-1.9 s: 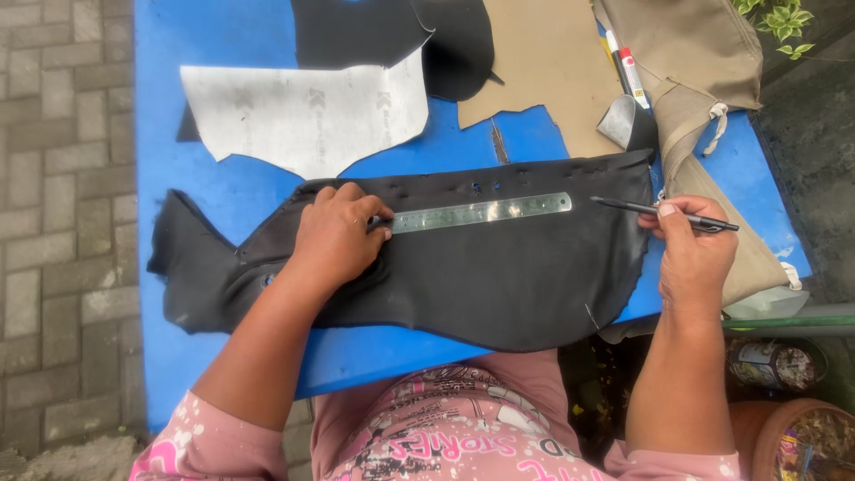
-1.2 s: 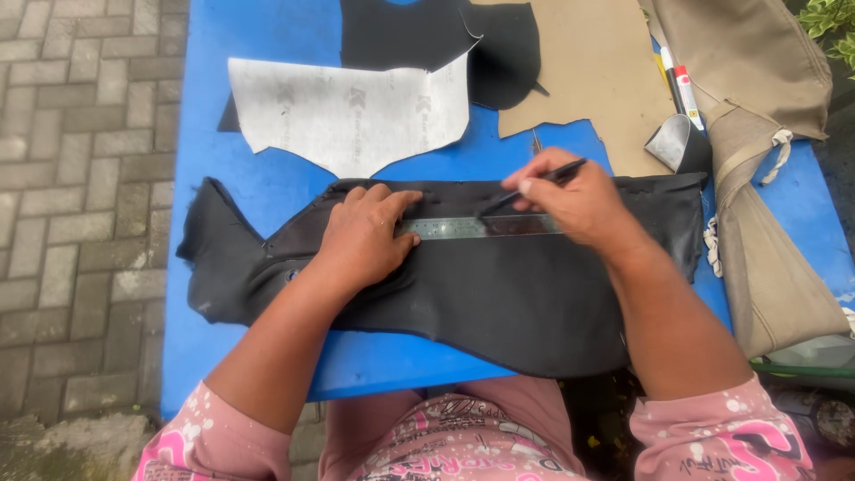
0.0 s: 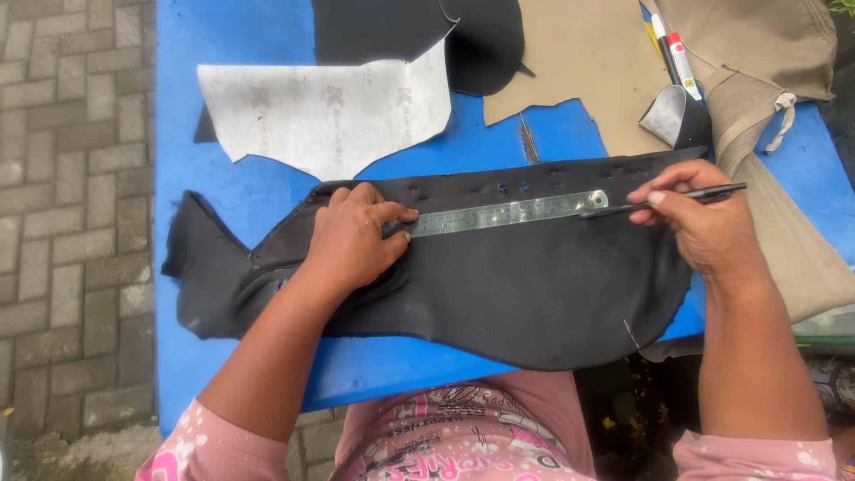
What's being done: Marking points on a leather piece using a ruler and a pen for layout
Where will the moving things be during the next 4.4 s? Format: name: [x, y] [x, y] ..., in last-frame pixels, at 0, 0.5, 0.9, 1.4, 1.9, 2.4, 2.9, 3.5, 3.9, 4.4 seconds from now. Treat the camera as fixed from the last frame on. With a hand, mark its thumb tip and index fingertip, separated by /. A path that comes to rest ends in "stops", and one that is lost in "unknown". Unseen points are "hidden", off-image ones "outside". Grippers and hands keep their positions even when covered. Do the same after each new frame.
black pen: [664, 200] [552, 175] [483, 196] [665, 155] [662, 164] [513, 208] [658, 161] [576, 171] [470, 256] [464, 276]
left hand: [404, 232]/[411, 214] [402, 237]/[406, 211] [403, 241]/[403, 197] [406, 235]/[412, 215] [406, 234]/[412, 214] [403, 238]/[406, 224] [404, 235]/[410, 214] [401, 242]/[406, 216] stops
right hand: [649, 193]/[659, 187] [535, 187]/[544, 161] [467, 204]/[472, 191] [660, 154]/[650, 154] [649, 159]/[640, 159] [498, 219]/[498, 214] [646, 153]/[636, 147] [554, 174]/[558, 159] [459, 269]/[458, 266] [453, 288]/[447, 283]

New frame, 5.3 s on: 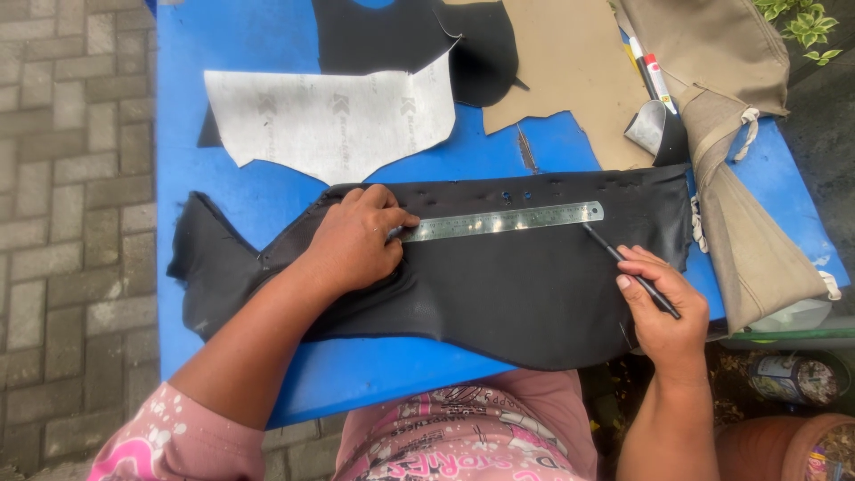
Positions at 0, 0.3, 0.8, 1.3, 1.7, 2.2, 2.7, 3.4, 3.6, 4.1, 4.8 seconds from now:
black pen: [632, 270] [644, 264] [551, 251] [633, 245] [591, 282] [513, 280] [625, 266] [524, 274] [581, 268] [609, 262] [474, 236]
left hand: [394, 239]/[411, 221] [398, 237]/[415, 218] [395, 240]/[408, 223] [395, 242]/[408, 224] [394, 243]/[409, 224] [395, 242]/[410, 223] [394, 243]/[407, 225] [394, 242]/[409, 222] [395, 242]/[408, 222] [393, 242]/[409, 206] [394, 242]/[408, 194]
right hand: [620, 276]/[620, 265] [632, 267]/[635, 254] [538, 258]/[535, 249] [621, 246]/[620, 237] [575, 290]/[574, 282] [503, 290]/[497, 281] [612, 268]/[610, 260] [515, 285]/[510, 277] [570, 274]/[567, 266] [594, 263]/[591, 256] [467, 241]/[459, 236]

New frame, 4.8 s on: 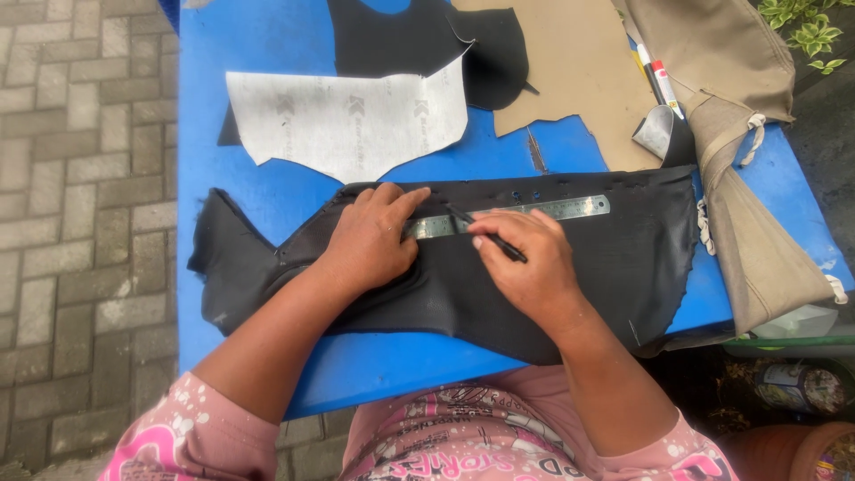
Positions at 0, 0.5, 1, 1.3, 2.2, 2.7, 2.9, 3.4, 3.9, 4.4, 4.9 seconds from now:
black pen: [486, 234] [635, 226] [659, 243] [638, 256] [415, 313] [489, 277] [570, 262] [469, 243] [579, 228] [647, 228] [627, 265]
left hand: [406, 239]/[421, 193] [407, 236]/[418, 221] [409, 232]/[424, 213] [409, 235]/[422, 217] [410, 232]/[417, 218] [402, 231]/[415, 219] [400, 232]/[414, 221] [398, 231]/[397, 216] stops
right hand: [479, 239]/[472, 233] [624, 226]/[622, 215] [651, 243]/[648, 231] [629, 260]/[626, 250] [400, 306]/[393, 296] [481, 289]/[476, 277] [559, 271]/[558, 259] [456, 249]/[453, 239] [563, 228]/[559, 220] [637, 227]/[639, 213] [615, 264]/[613, 257]

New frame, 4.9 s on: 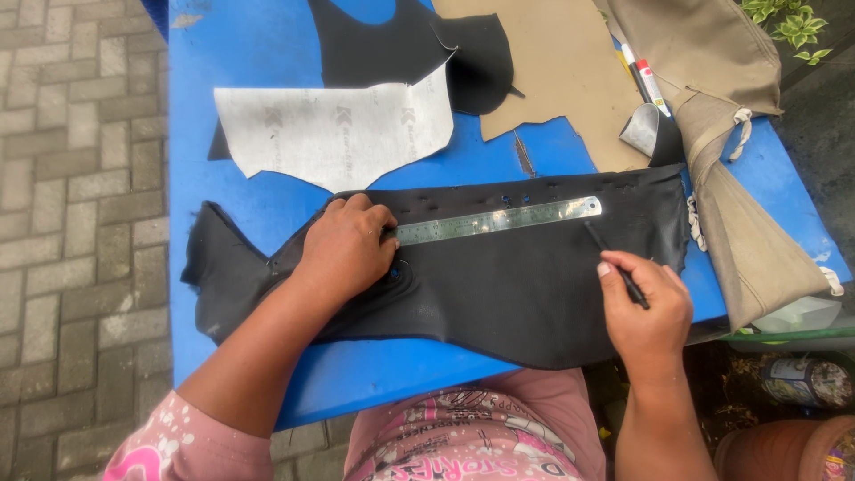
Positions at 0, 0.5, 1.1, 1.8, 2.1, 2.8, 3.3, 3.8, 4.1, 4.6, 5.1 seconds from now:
black pen: [616, 265] [440, 294] [616, 260] [456, 293] [484, 273] [630, 251] [448, 243] [588, 231] [631, 223] [490, 248] [546, 230]
right hand: [605, 264]/[602, 257] [432, 305]/[424, 295] [605, 263]/[605, 254] [444, 305]/[439, 295] [474, 286]/[471, 277] [618, 251]/[619, 243] [439, 254]/[435, 243] [569, 232]/[567, 225] [623, 223]/[619, 213] [478, 258]/[475, 248] [535, 237]/[532, 228]

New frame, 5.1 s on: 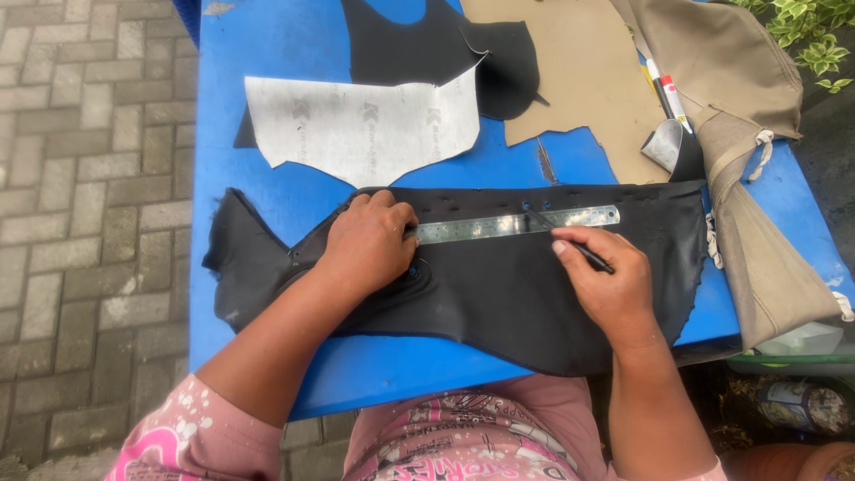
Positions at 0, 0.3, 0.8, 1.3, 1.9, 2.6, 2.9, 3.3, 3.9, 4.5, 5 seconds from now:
black pen: [569, 238] [641, 238] [635, 241] [513, 250] [649, 244] [646, 241] [644, 239] [642, 237] [643, 240] [645, 240] [654, 243]
steel ruler: [510, 224] [509, 224] [509, 224] [510, 226] [518, 225] [521, 235] [519, 239] stops
left hand: [408, 238]/[406, 223] [413, 235]/[410, 223] [413, 236]/[411, 223] [408, 238]/[405, 223] [415, 239]/[414, 218] [407, 243]/[417, 229] [408, 244]/[417, 227] [406, 242]/[417, 227] [405, 239]/[424, 223] [403, 236]/[423, 226] [405, 238]/[415, 230]
right hand: [558, 243]/[555, 235] [631, 238]/[629, 228] [620, 242]/[622, 226] [499, 260]/[498, 250] [636, 242]/[638, 230] [638, 239]/[641, 230] [637, 238]/[638, 229] [635, 238]/[638, 228] [635, 240]/[635, 230] [638, 240]/[637, 232] [648, 242]/[651, 234]

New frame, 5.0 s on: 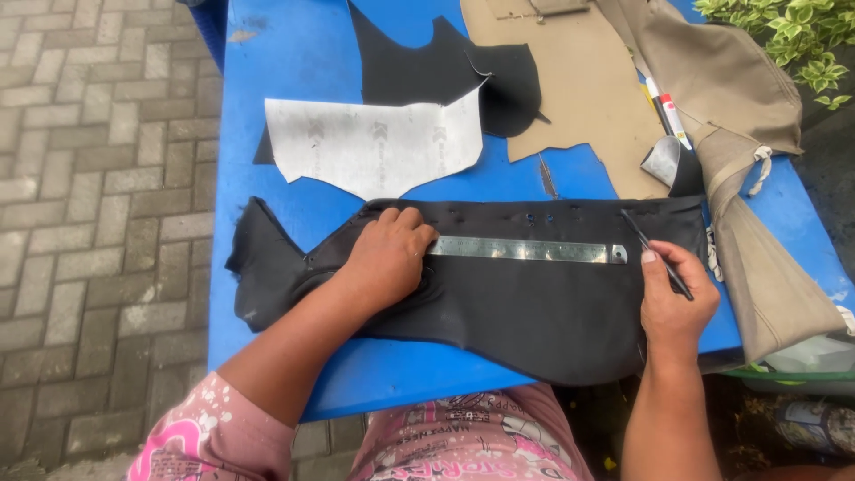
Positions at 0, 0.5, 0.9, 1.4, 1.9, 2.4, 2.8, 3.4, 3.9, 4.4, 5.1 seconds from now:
black pen: [657, 254] [492, 267] [568, 273] [633, 268] [500, 308] [656, 291] [539, 276] [629, 260] [583, 272] [582, 267] [520, 307]
right hand: [651, 253]/[654, 245] [482, 272]/[479, 264] [559, 274]/[555, 265] [626, 266]/[623, 259] [488, 321]/[484, 310] [649, 295]/[646, 284] [525, 284]/[524, 272] [617, 263]/[614, 254] [572, 276]/[570, 266] [571, 268]/[569, 259] [507, 318]/[506, 306]

